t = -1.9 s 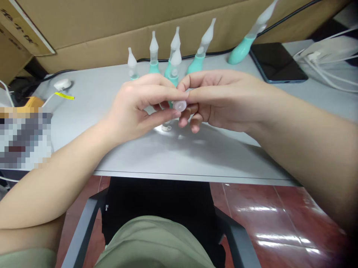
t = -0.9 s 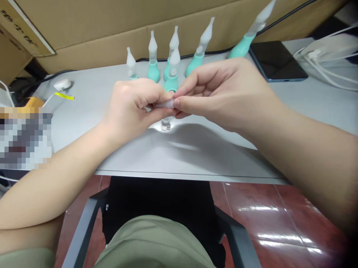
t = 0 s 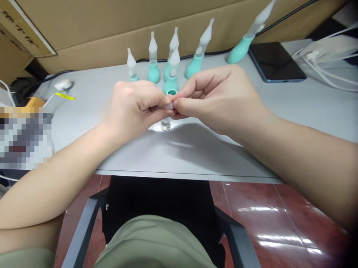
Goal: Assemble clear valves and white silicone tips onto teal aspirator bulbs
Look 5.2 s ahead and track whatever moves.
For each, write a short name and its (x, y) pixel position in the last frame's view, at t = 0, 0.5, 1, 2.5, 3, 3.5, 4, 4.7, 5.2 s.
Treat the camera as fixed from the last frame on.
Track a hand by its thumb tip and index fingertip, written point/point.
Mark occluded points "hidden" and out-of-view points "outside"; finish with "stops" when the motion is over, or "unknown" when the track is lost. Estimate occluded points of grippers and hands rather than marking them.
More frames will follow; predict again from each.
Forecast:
white silicone tip: (168, 106) (166, 104) (168, 106) (170, 105) (163, 101) (165, 102) (159, 103) (167, 145) (171, 143)
small clear valve insert: hidden hidden hidden hidden hidden (172, 103) (180, 100) hidden hidden
left hand: (174, 109)/(160, 113) (175, 106)/(161, 112) (171, 110)/(161, 115) (167, 104)/(164, 116) (171, 102)/(161, 107) (168, 102)/(165, 109) (162, 108)/(172, 107) (158, 139)/(163, 155) (160, 138)/(169, 145)
right hand: (162, 109)/(176, 107) (159, 108)/(171, 101) (160, 108)/(175, 103) (167, 106)/(172, 102) (165, 102)/(169, 102) (159, 107)/(172, 103) (179, 103)/(175, 100) (177, 132)/(174, 139) (176, 131)/(171, 137)

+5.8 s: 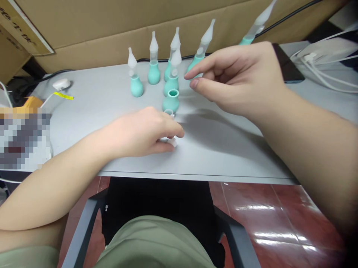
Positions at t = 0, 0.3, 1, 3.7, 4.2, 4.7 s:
white silicone tip: (176, 57) (176, 57) (173, 57) (167, 77) (167, 78) (157, 90)
teal aspirator bulb: (171, 84) (171, 84) (167, 85) hidden (139, 102) (136, 106)
clear valve tube: (175, 71) (175, 71) hidden (152, 92) (152, 97) (145, 107)
left hand: (164, 140)/(176, 143) (172, 130)/(174, 124) (150, 87)/(152, 83) unknown
right hand: (190, 82)/(184, 84) (192, 76)/(185, 68) (168, 74)/(165, 70) (150, 101)/(153, 81) (138, 93)/(156, 84) (130, 108)/(149, 90)

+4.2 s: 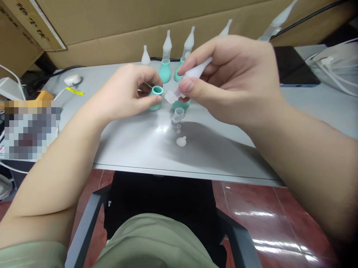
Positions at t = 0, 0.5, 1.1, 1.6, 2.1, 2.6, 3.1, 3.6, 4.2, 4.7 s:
white silicone tip: (196, 72) (185, 84) (188, 75) (183, 81) (183, 83) (184, 83) (160, 121) (152, 134) stops
teal aspirator bulb: (156, 98) (152, 102) (152, 107) stops
clear valve tube: (175, 92) (168, 102) (167, 88) (163, 86) (162, 87) (162, 89) (152, 94) (155, 95) (159, 92) (162, 90)
left hand: (164, 105)/(159, 95) (157, 106)/(157, 95) (173, 103)/(169, 99) (173, 96)/(172, 91) (174, 96)/(170, 102) (171, 97)/(170, 101) (157, 109)/(152, 103) (155, 109)/(158, 100) (164, 95)/(162, 88) (192, 94)/(166, 90)
right hand: (163, 87)/(179, 80) (156, 102)/(172, 85) (162, 89)/(171, 78) (163, 95)/(175, 77) (157, 94)/(175, 88) (165, 97)/(175, 83) (163, 122)/(153, 124) (159, 132)/(155, 143) (151, 128)/(151, 131) (171, 88)/(170, 92)

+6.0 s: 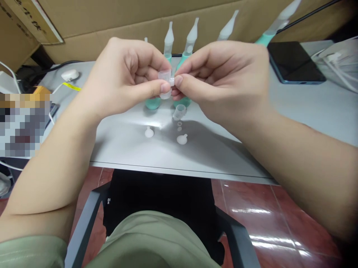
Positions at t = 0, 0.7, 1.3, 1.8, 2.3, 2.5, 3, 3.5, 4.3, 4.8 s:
clear valve tube: (165, 84) (166, 78) (168, 79) (168, 83) (168, 81) (168, 81) (168, 89) (168, 95) (172, 96) (174, 93)
small clear valve cap: (172, 81) (173, 74) (176, 74) (175, 77) (176, 74) (175, 75) (174, 84) (175, 91) (179, 92) (182, 87)
left hand: (194, 84)/(171, 80) (196, 64)/(174, 79) (201, 74)/(188, 72) (195, 86)/(179, 79) (200, 74)/(186, 78) (194, 78)/(183, 77) (190, 85)/(177, 88) (179, 100)/(178, 95) (186, 102)/(176, 98) (198, 91)/(179, 96)
right hand: (176, 81)/(174, 83) (166, 78)/(171, 82) (174, 75)/(170, 83) (178, 80)/(172, 89) (174, 76)/(165, 80) (174, 74)/(164, 83) (174, 84)/(172, 85) (169, 86)/(174, 95) (167, 91)/(181, 87) (180, 84)/(171, 84)

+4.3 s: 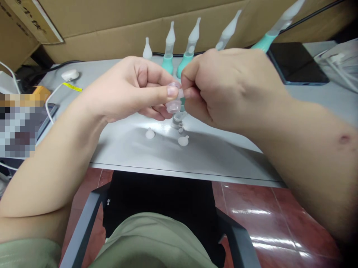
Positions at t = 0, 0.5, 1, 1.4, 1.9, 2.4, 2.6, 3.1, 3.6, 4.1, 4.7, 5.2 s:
white silicone tip: (150, 133) (150, 133) (150, 133) (150, 133) (150, 133) (150, 133) (150, 133) (150, 133) (150, 133) (158, 115) (171, 84) (166, 67)
clear valve tube: (173, 98) (176, 93) (175, 92) (176, 94) (177, 86) (160, 76) (146, 83) (145, 108) (147, 110) (149, 112) (152, 115) (152, 115)
small clear valve cap: (181, 93) (184, 88) (183, 87) (183, 87) (188, 77) (181, 77) (162, 104) (156, 112) (151, 117) (151, 121) (151, 127) (151, 127)
left hand: (188, 103)/(178, 99) (202, 92)/(181, 98) (191, 98)/(181, 96) (207, 91)/(184, 96) (193, 90)/(175, 99) (178, 88)/(166, 73) (157, 91)/(148, 84) (140, 114)/(141, 111) (142, 117)/(145, 116) (140, 116)/(148, 119) (162, 91)/(181, 76) (172, 77)/(181, 74)
right hand: (169, 92)/(183, 88) (182, 85)/(173, 85) (186, 84)/(177, 89) (192, 76)/(176, 86) (202, 63)/(188, 79) (189, 73)/(187, 83) (166, 96)/(161, 107) (166, 119)/(163, 129) (158, 114)/(156, 126) (156, 126)/(162, 139) (128, 108)/(139, 97) (170, 79)/(180, 72)

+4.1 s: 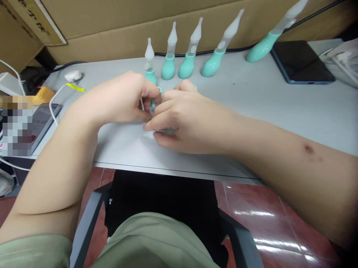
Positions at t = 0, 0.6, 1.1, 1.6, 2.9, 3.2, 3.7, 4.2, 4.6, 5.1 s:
white silicone tip: (159, 117) (174, 84) (169, 68) (167, 83) (168, 85) (169, 85) (168, 80) (167, 80) (167, 76) (170, 75)
left hand: (142, 116)/(150, 119) (164, 91)/(184, 77) (174, 78)/(183, 74) (186, 89)/(169, 91) (179, 83)/(160, 94) (227, 130)/(233, 83) (171, 74)/(155, 89) (168, 80)/(156, 90) (175, 72)/(157, 86) (175, 86)/(174, 84)
right hand: (158, 126)/(164, 139) (131, 108)/(141, 97) (172, 79)/(182, 73) (165, 85)/(176, 76) (148, 87)/(176, 83) (168, 84)/(178, 85) (159, 84)/(175, 81) (161, 82)/(176, 76) (173, 71)/(171, 76) (178, 76)/(181, 81)

